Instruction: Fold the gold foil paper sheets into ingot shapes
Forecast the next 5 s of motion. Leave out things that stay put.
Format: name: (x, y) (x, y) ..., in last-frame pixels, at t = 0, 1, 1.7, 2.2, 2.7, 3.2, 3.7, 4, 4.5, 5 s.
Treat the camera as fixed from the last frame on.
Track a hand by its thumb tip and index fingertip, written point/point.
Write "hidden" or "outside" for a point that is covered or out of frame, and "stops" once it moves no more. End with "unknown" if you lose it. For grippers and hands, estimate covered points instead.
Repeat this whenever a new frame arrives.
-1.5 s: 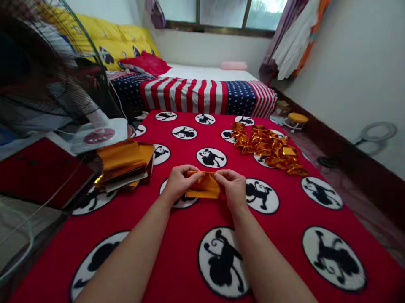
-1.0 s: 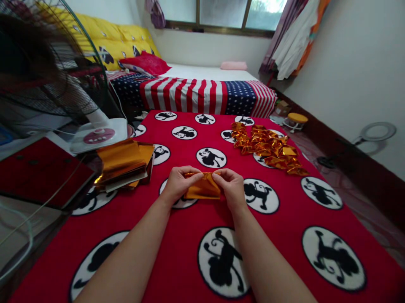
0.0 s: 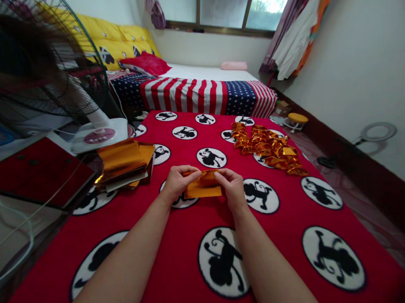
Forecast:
gold foil paper sheet: (205, 185) (208, 186) (211, 186) (200, 183) (202, 191) (208, 200) (198, 190) (200, 188) (203, 189) (204, 181)
left hand: (202, 174)/(201, 175) (203, 174)/(203, 172) (206, 178)/(204, 185) (193, 164)/(191, 171) (200, 169)/(198, 175) (208, 176)/(207, 181) (196, 168)/(194, 173) (198, 167)/(196, 172) (206, 179)/(202, 176) (205, 173)/(203, 172)
right hand: (214, 174)/(214, 174) (219, 172)/(218, 175) (223, 171)/(222, 173) (211, 177)/(213, 183) (208, 181)/(210, 185) (206, 183)/(209, 189) (205, 182)/(208, 189) (206, 180)/(208, 185) (207, 181)/(213, 187) (208, 176)/(210, 178)

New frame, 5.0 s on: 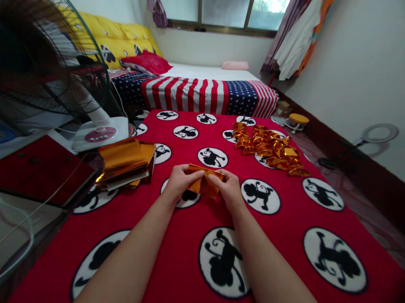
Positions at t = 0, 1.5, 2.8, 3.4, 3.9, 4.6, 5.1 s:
left hand: (207, 173)/(204, 171) (207, 175)/(203, 176) (205, 172)/(201, 174) (203, 172)/(199, 174) (200, 171)/(199, 170) (198, 172)/(200, 171) (195, 179)/(195, 179)
right hand: (209, 175)/(211, 177) (210, 178)/(211, 179) (212, 176)/(216, 175) (215, 175)/(217, 177) (215, 174)/(217, 177) (215, 174)/(216, 178) (219, 193)/(217, 177)

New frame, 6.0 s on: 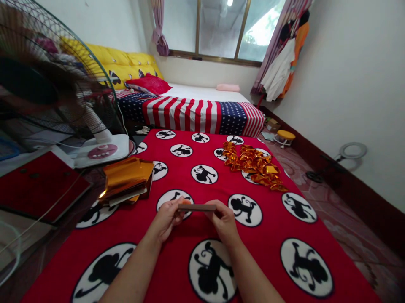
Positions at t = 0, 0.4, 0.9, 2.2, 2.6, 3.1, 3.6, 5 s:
gold foil paper sheet: (197, 208) (201, 200) (202, 209) (194, 200) (191, 195) (180, 189) (177, 186) (201, 200)
left hand: (185, 196)/(189, 206) (190, 204)/(190, 204) (191, 207)/(188, 213) (186, 200)/(183, 209) (182, 199)/(178, 206) (172, 197)/(172, 199) (169, 199)/(169, 198) (189, 203)/(188, 202)
right hand: (206, 211)/(204, 208) (209, 208)/(206, 205) (210, 206)/(210, 205) (212, 206)/(215, 194) (210, 207)/(212, 195) (210, 207)/(211, 198) (209, 207)/(209, 200) (208, 207)/(207, 206)

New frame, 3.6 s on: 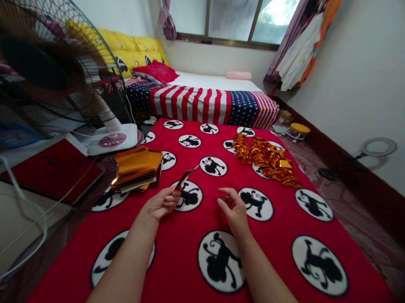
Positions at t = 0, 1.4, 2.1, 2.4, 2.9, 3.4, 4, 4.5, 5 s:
gold foil paper sheet: (186, 177) (210, 192) (207, 200) (206, 208) (208, 187) (207, 189) (211, 188) (209, 187) (210, 181)
left hand: (178, 189)/(178, 188) (199, 193)/(197, 192) (199, 199)/(197, 182) (201, 202)/(199, 181) (206, 181)/(202, 180) (201, 181)/(192, 176) (200, 189)/(204, 185) (205, 200)/(208, 187) (205, 191)/(208, 186)
right hand: (219, 199)/(219, 192) (218, 199)/(216, 197) (224, 197)/(221, 194) (216, 203)/(214, 200) (221, 187)/(218, 185) (221, 186)/(225, 187) (224, 186)/(222, 183) (219, 193)/(220, 183) (219, 190)/(216, 190)

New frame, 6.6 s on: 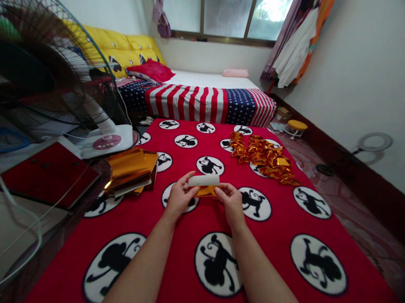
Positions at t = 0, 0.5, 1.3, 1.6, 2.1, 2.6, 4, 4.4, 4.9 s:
left hand: (201, 187)/(194, 172) (202, 188)/(194, 171) (201, 189)/(194, 172) (201, 188)/(193, 171) (201, 187)/(192, 171) (201, 188)/(192, 170) (193, 190)/(193, 175) (195, 191)/(198, 193) (200, 195)/(200, 193)
right hand: (216, 188)/(217, 187) (216, 188)/(217, 191) (216, 188)/(217, 191) (216, 188)/(218, 191) (218, 187)/(218, 191) (218, 187)/(217, 191) (216, 193)/(215, 192) (215, 192)/(210, 193) (206, 195)/(210, 193)

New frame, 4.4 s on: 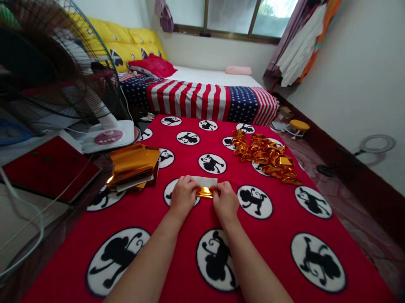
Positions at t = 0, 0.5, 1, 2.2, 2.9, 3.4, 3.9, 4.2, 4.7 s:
left hand: (196, 188)/(200, 190) (202, 191)/(202, 190) (200, 193)/(201, 190) (193, 194)/(199, 191) (185, 193)/(199, 191) (204, 190)/(196, 193) (195, 194)/(197, 192) (194, 195)/(197, 192) (196, 192)/(198, 193)
right hand: (217, 190)/(211, 190) (208, 192)/(212, 190) (208, 193)/(211, 190) (217, 195)/(211, 190) (206, 190)/(211, 190) (212, 195)/(212, 190) (208, 194)/(211, 191) (207, 195)/(211, 190) (218, 197)/(211, 191)

